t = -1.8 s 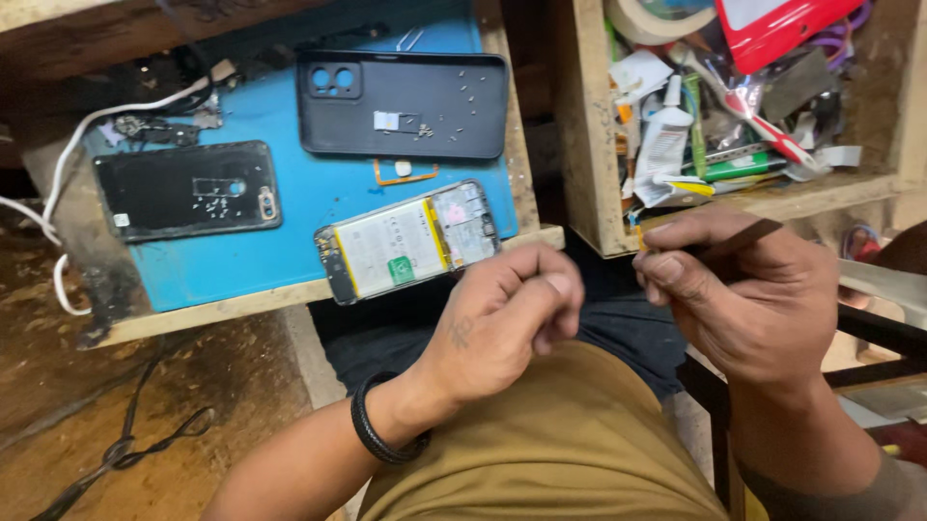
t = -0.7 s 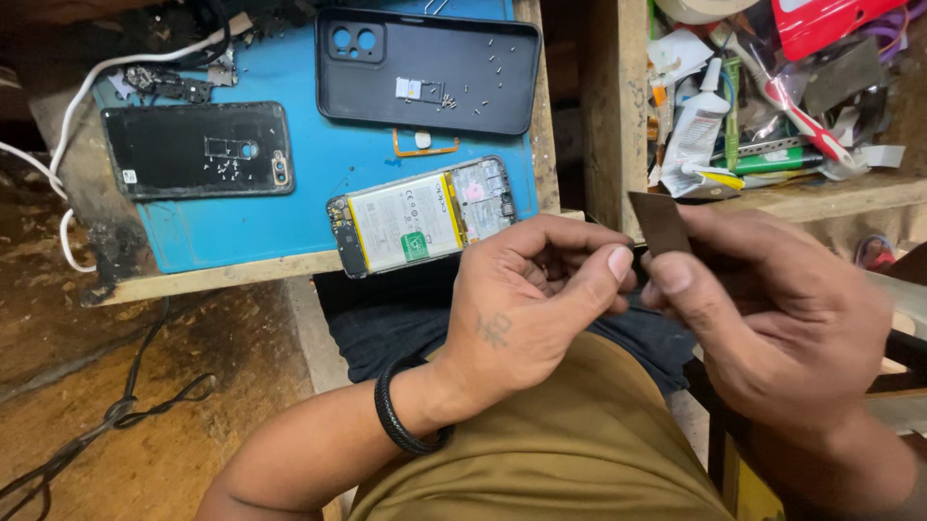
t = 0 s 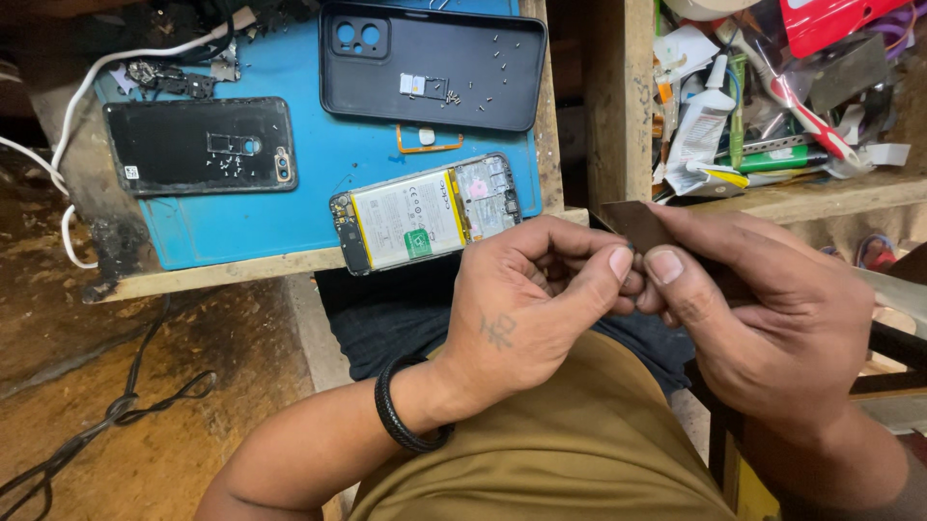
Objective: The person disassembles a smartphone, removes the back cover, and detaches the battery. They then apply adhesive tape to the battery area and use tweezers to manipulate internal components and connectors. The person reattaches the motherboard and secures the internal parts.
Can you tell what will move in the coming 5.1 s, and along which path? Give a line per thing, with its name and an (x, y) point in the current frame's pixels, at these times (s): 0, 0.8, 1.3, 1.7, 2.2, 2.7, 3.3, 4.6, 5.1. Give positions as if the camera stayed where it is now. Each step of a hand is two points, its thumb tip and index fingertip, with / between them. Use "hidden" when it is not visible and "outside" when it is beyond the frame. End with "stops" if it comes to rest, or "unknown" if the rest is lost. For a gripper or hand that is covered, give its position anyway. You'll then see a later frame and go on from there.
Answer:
opened smartphone body with battery: (426, 214) (426, 214) (426, 214) (426, 214) (426, 214) (426, 214) (451, 209) (435, 225) (437, 229)
small flat dark brown strip: (637, 227) (664, 208) (678, 236) (689, 258) (683, 287) (640, 295) hidden hidden hidden
tiny orange flex cable: hidden hidden hidden hidden (599, 248) (575, 252) hidden hidden hidden
metal tweezers: (775, 143) (775, 143) (775, 143) (775, 143) (775, 143) (775, 143) hidden hidden (566, 184)
left hand: (618, 258)/(626, 254) (606, 245)/(620, 231) (583, 236)/(602, 211) (593, 256)/(608, 254) (581, 267)/(574, 224) (549, 258)/(552, 233) (438, 196)/(433, 183) (434, 185)/(424, 186) (438, 185)/(428, 185)
right hand: (660, 250)/(665, 209) (705, 233)/(681, 198) (692, 249)/(704, 227) (642, 278)/(633, 252) (624, 264)/(634, 246) (600, 272)/(610, 245) (791, 159)/(819, 140) (797, 181)/(786, 153) (538, 190)/(556, 165)

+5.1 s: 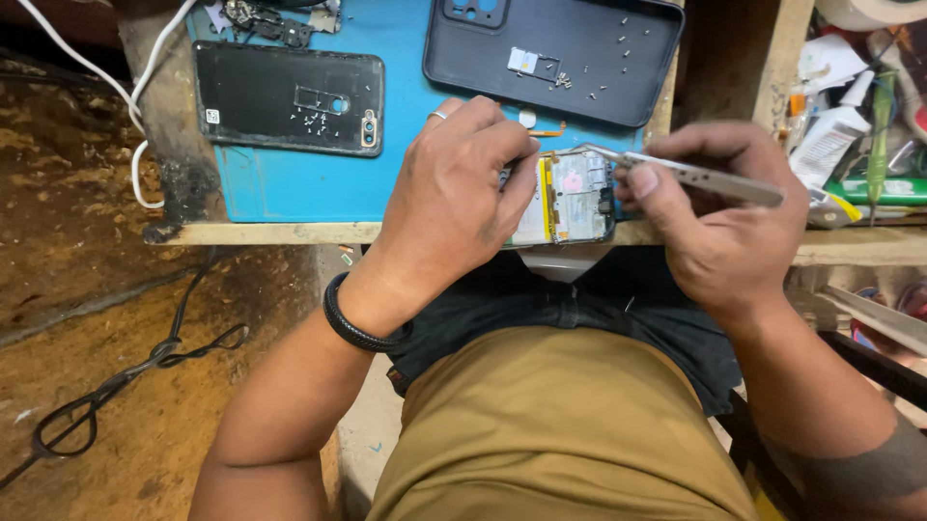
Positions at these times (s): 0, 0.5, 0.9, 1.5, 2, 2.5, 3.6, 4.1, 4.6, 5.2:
metal tweezers: (684, 172) (656, 193) (649, 195) (648, 198) (646, 200) (647, 197) (644, 202) (639, 201) stops
left hand: (535, 156)/(525, 155) (532, 154)/(520, 152) (534, 155)/(520, 156) (530, 159)/(519, 161) (529, 162)/(519, 161) (526, 159)/(516, 161) (532, 158)/(524, 154) (536, 170)/(537, 137) (540, 175)/(539, 141) (543, 178)/(545, 154)
right hand: (650, 174)/(669, 151) (621, 186)/(650, 185) (614, 190)/(638, 183) (613, 196)/(633, 181) (612, 197)/(632, 182) (617, 193)/(634, 180) (613, 198)/(632, 185) stops

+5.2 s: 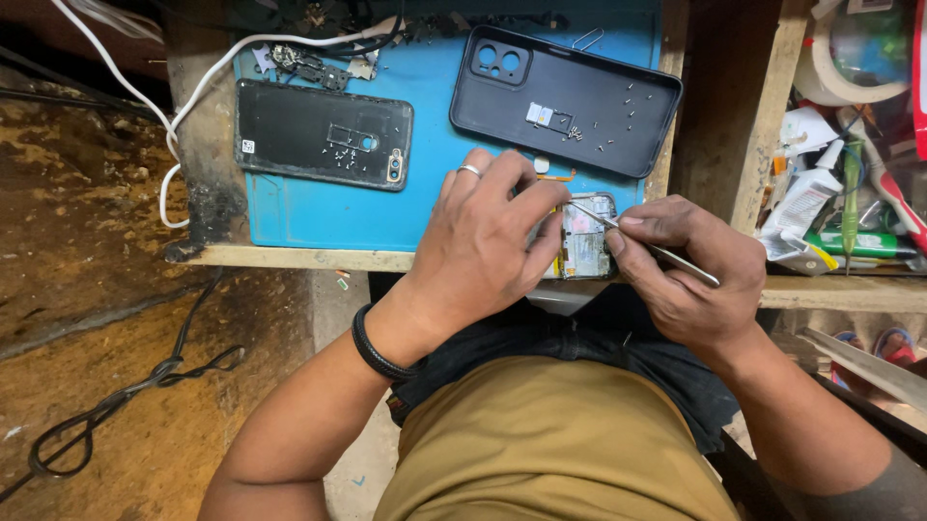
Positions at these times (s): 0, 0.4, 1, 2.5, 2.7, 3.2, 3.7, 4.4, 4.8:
left hand: (558, 219)/(562, 199) (557, 219)/(561, 198) (556, 220)/(560, 200) (558, 221)/(560, 196) (557, 217)/(559, 188) (543, 239)/(560, 214) (540, 232)/(546, 210) (562, 228)/(563, 198) (561, 228)/(562, 180)

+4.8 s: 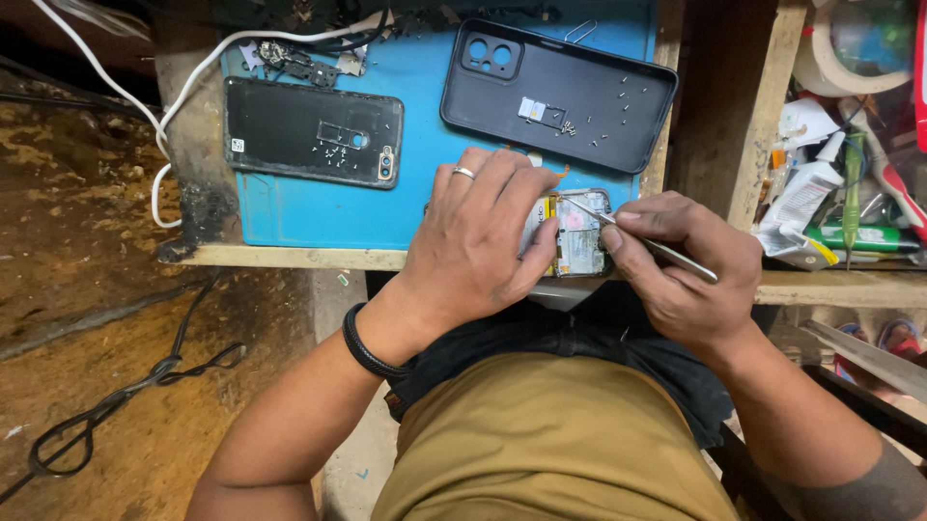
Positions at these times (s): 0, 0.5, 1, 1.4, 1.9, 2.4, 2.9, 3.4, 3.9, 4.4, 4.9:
opened smartphone body with battery: (533, 233) (531, 232) (530, 232) (529, 232) (529, 232) (532, 232) (531, 233) (521, 237) (519, 238) (520, 242) (459, 217)
metal tweezers: (643, 239) (642, 236) (641, 236) (644, 235) (642, 236) (647, 237) (648, 239) (645, 240) (863, 280) hidden hidden
left hand: (553, 226)/(554, 176) (553, 226)/(555, 190) (554, 224)/(555, 192) (554, 224)/(553, 192) (552, 225)/(552, 193) (549, 238)/(560, 207) (535, 230)/(539, 203) (518, 278)/(505, 215) (495, 293)/(503, 198) (499, 295)/(480, 205) (454, 232)/(451, 193)
right hand: (611, 235)/(630, 224) (612, 232)/(628, 218) (610, 234)/(626, 220) (613, 231)/(631, 218) (611, 233)/(630, 220) (614, 233)/(631, 223) (613, 235)/(633, 226) (612, 235)/(629, 225) (827, 219)/(829, 201) (811, 194)/(860, 177) outside

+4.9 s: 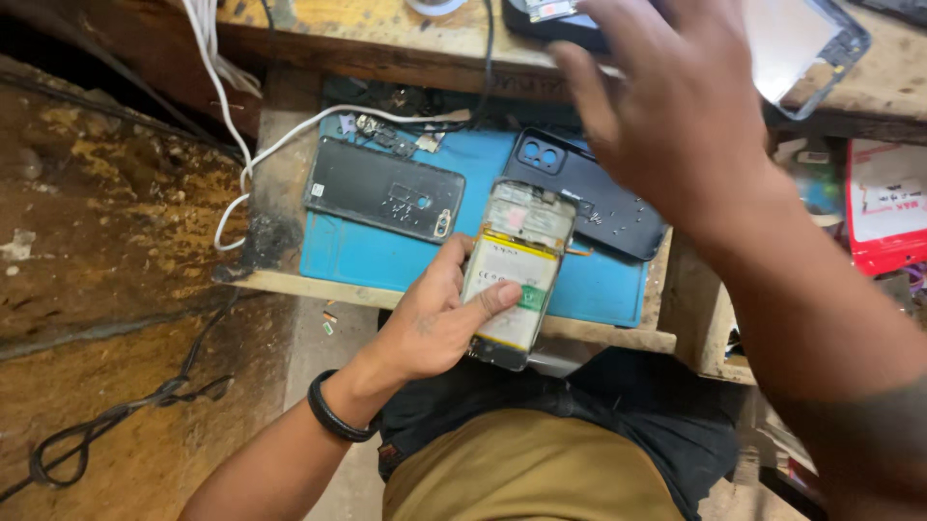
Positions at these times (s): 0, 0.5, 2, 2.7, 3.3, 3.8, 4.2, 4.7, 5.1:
opened smartphone body with battery: (516, 275) (526, 287) (579, 331) stops
phone motherboard with copper shields: hidden hidden (587, 270) (599, 244) (589, 265) (583, 272) stops
left hand: (515, 286)/(507, 255) (513, 285)/(509, 247) (583, 302)/(581, 286) (586, 304)/(586, 279) (583, 302)/(579, 290) (588, 306)/(582, 293) (585, 312)/(577, 294) (571, 299)/(575, 267) (566, 289)/(583, 274)
right hand: (592, 69)/(603, 28) (600, 60)/(603, 60) (650, 257)/(641, 241) (656, 245)/(653, 230) (644, 260)/(638, 243) (636, 266)/(634, 253) (629, 268)/(631, 255) (626, 267)/(636, 260) (621, 262)/(634, 257)

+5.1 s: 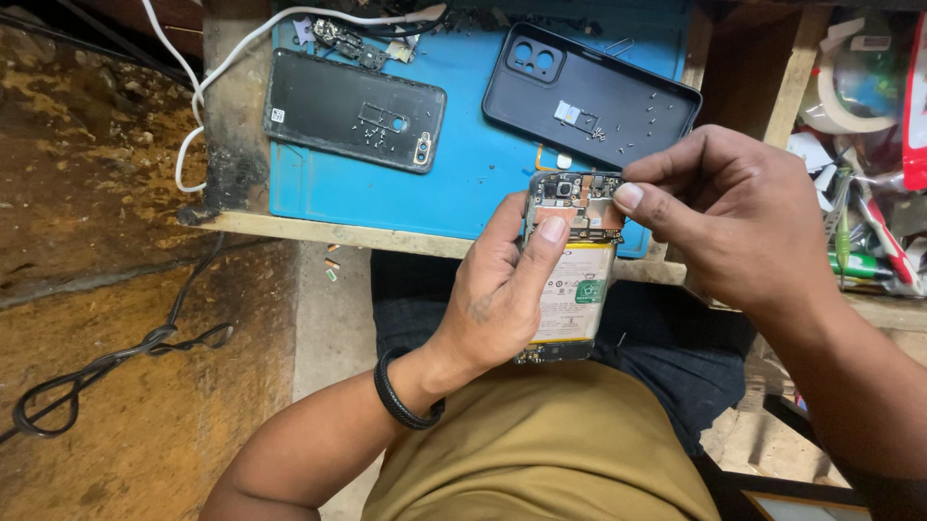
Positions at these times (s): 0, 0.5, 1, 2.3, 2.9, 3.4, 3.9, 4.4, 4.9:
opened smartphone body with battery: (571, 268) (569, 270) (569, 274) (571, 279) (572, 276) (581, 271) stops
phone motherboard with copper shields: (579, 205) (580, 207) (581, 212) (582, 214) (582, 218) (591, 211) (600, 219) stops
left hand: (556, 222)/(578, 205) (554, 227)/(574, 205) (551, 228)/(572, 213) (545, 224)/(576, 207) (549, 232)/(572, 211) (558, 235)/(579, 207) (570, 248)/(578, 199) stops
right hand: (623, 190)/(639, 183) (621, 199)/(607, 168) (621, 215)/(600, 179) (629, 232)/(612, 171) (625, 229)/(614, 178) (603, 260)/(614, 169) (598, 250)/(617, 179) (599, 250)/(615, 175) (593, 253)/(596, 179)

